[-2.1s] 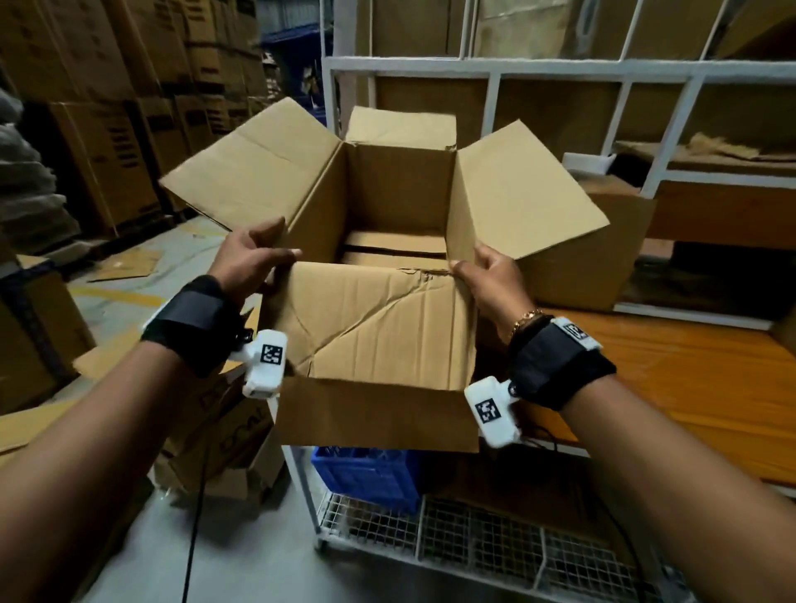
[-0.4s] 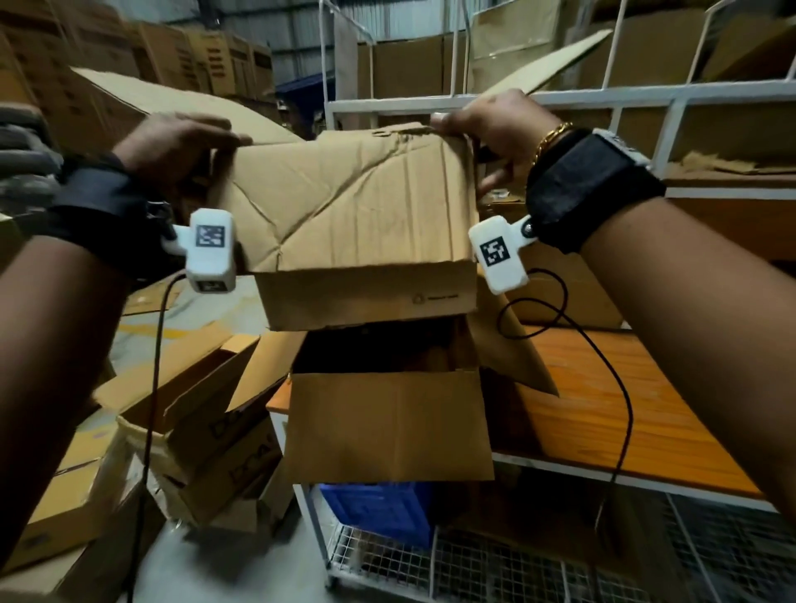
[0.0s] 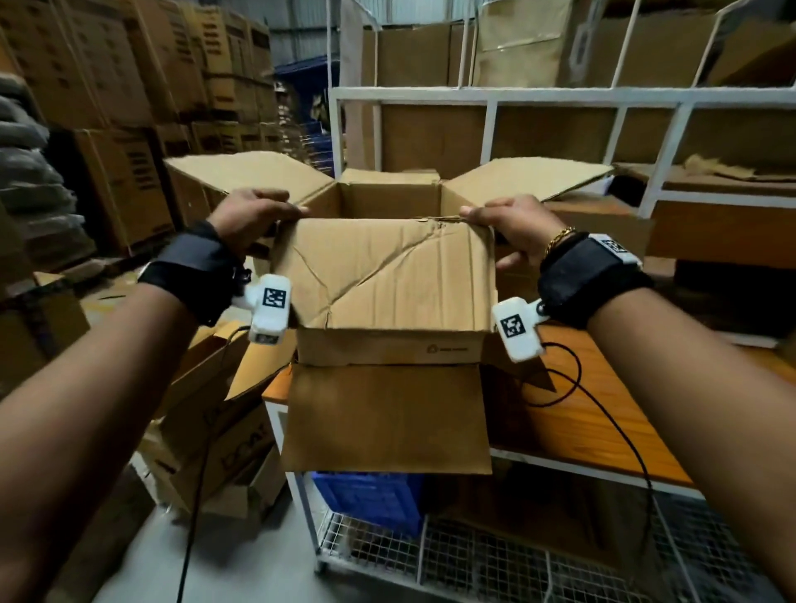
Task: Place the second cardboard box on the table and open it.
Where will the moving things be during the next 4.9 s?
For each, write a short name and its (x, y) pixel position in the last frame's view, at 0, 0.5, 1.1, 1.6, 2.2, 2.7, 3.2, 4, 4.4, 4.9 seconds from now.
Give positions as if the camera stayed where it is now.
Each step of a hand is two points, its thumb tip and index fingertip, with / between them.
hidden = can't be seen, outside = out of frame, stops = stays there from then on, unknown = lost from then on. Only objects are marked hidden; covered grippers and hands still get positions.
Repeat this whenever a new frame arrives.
large cardboard box with creased flap: (388, 249) (388, 252) (390, 244) (388, 245) (387, 267) (386, 272) (384, 304) (387, 328) stops
left hand: (309, 210)/(293, 195) (307, 206)/(302, 202) (307, 206)/(289, 182) (307, 216)/(293, 193) (314, 253)/(302, 228) (307, 260)/(294, 235) (313, 304)/(302, 280) (316, 331)/(270, 317) (341, 344)/(308, 326) (346, 367)/(329, 334)
right hand: (460, 210)/(469, 225) (456, 206)/(467, 225) (462, 206)/(489, 195) (456, 217)/(484, 209) (447, 260)/(470, 246) (452, 266)/(475, 251) (441, 305)/(462, 289) (464, 334)/(510, 310) (450, 332)/(474, 312) (411, 382)/(430, 346)

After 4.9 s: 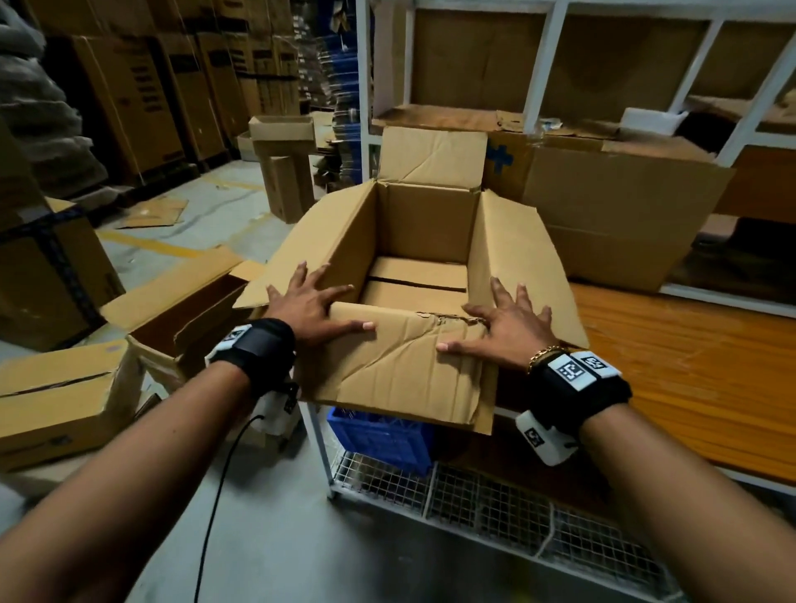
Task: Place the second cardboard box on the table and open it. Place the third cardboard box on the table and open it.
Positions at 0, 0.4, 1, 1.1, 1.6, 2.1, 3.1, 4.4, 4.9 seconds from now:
large cardboard box with creased flap: (417, 283) (411, 279) (750, 280) stops
left hand: (372, 327)/(352, 288) (389, 321)/(356, 296) (456, 276)/(426, 240) (505, 276)/(476, 235) outside outside outside outside outside/(768, 322)
right hand: (444, 348)/(464, 307) (454, 337)/(476, 303) (532, 296)/(552, 262) (583, 291)/(603, 257) outside outside outside outside outside

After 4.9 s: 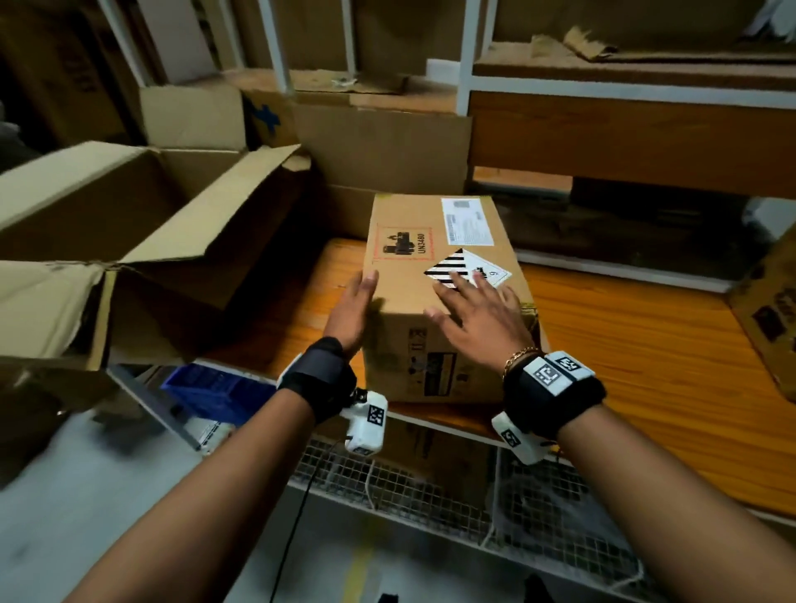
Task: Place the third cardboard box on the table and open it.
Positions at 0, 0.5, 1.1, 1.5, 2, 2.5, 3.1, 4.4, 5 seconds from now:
cardboard box with yellow tape and hazard label: (442, 292) (474, 289) (448, 279) (460, 285) (448, 284) (450, 287) (453, 286) (448, 280) (456, 285)
left hand: (380, 267)/(379, 269) (420, 290)/(402, 268) (367, 276)/(383, 283) (433, 290)/(390, 254) (346, 268)/(283, 262) (427, 271)/(393, 251) (377, 220)/(391, 245) (435, 308)/(418, 303) (458, 339)/(427, 312)
right hand: (431, 307)/(438, 277) (536, 269)/(568, 247) (390, 311)/(399, 268) (490, 279)/(505, 243) (494, 285)/(520, 264) (492, 289)/(522, 262) (533, 201)/(519, 230) (514, 310)/(489, 299) (438, 323)/(458, 312)

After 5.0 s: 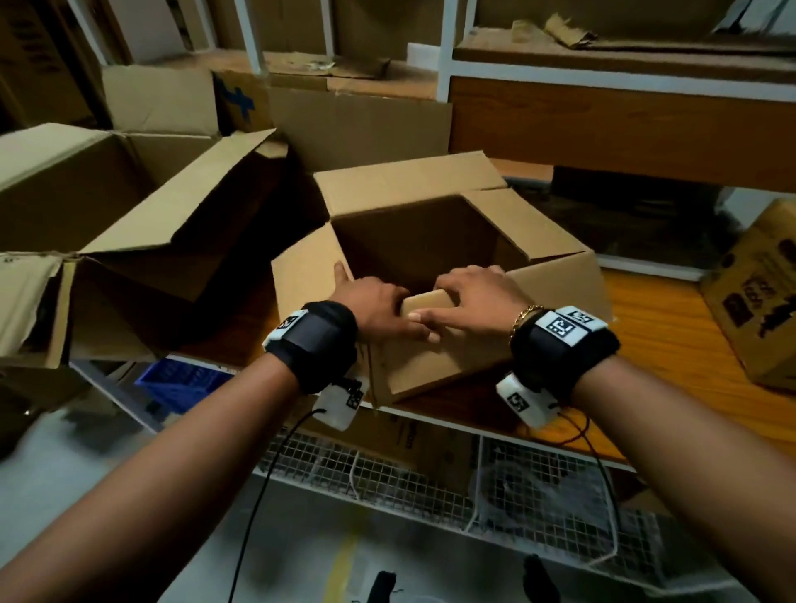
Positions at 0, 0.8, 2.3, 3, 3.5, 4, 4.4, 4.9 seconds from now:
cardboard box with yellow tape and hazard label: (435, 274) (435, 275) (403, 297) (405, 299) outside outside outside outside
left hand: (437, 328)/(406, 302) (450, 331)/(415, 315) (333, 286)/(275, 245) (345, 311)/(305, 266) outside outside outside outside
right hand: (416, 312)/(437, 301) (537, 245)/(573, 233) (538, 337)/(577, 306) (494, 328)/(505, 284) (311, 73)/outside outside outside (33, 134)/(68, 111)

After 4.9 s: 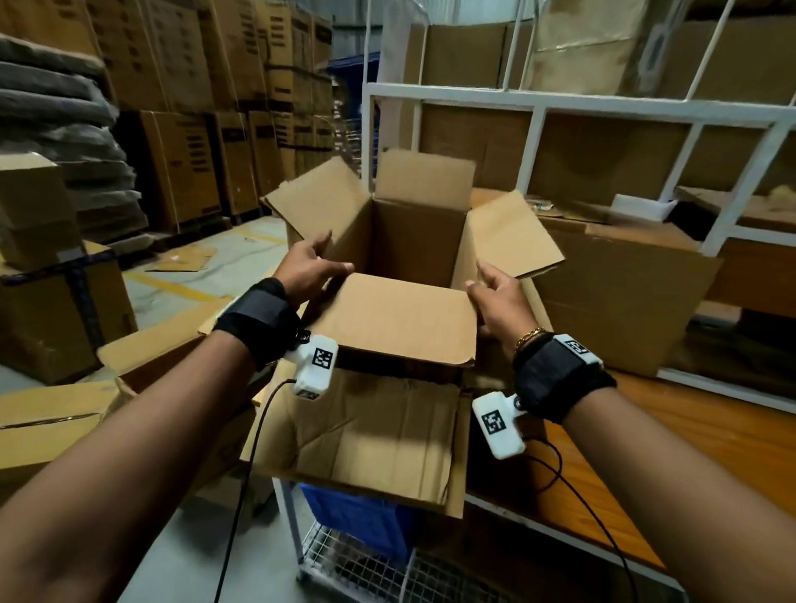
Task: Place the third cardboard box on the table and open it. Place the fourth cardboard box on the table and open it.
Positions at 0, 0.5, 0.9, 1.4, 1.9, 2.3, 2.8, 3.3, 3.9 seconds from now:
cardboard box with yellow tape and hazard label: (408, 267) (399, 317) (401, 314) (396, 319) (521, 287) stops
left hand: (351, 266)/(326, 232) (342, 319)/(316, 290) (386, 344)/(357, 317) (384, 356)/(357, 331) (432, 330)/(410, 292) (630, 350)/(604, 303) outside outside outside
right hand: (467, 279)/(480, 258) (456, 331)/(482, 300) (457, 336)/(480, 296) (444, 358)/(468, 323) (518, 342)/(536, 316) (712, 382)/(728, 352) outside outside outside

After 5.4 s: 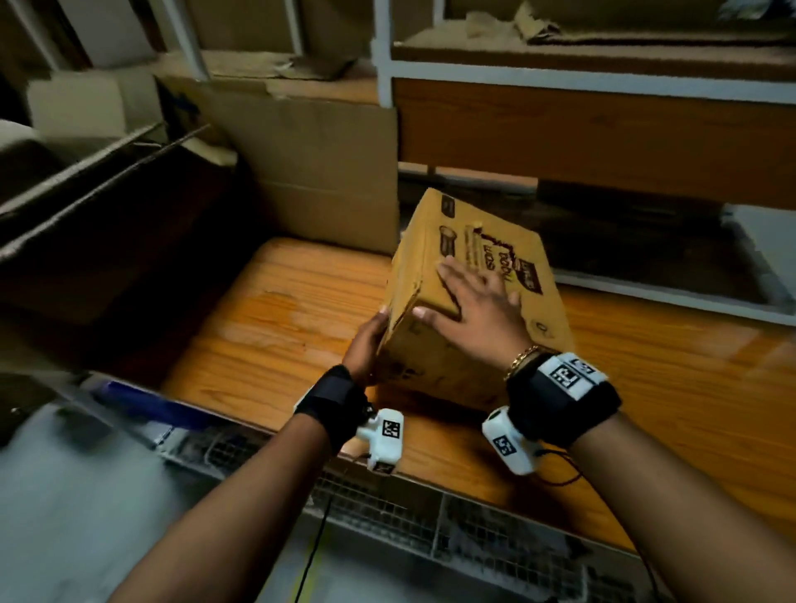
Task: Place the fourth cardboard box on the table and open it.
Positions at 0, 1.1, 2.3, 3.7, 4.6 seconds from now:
small yellow-brown printed cardboard box: (473, 302) (438, 284) (431, 288) (421, 282) (440, 286)
left hand: (399, 312)/(411, 320) (363, 321)/(362, 308) (410, 285)/(373, 243) (398, 283)/(376, 251) (403, 304)/(390, 272)
right hand: (425, 303)/(445, 257) (412, 281)/(426, 237) (451, 272)/(479, 256) (447, 271)/(466, 255) (475, 331)/(470, 299)

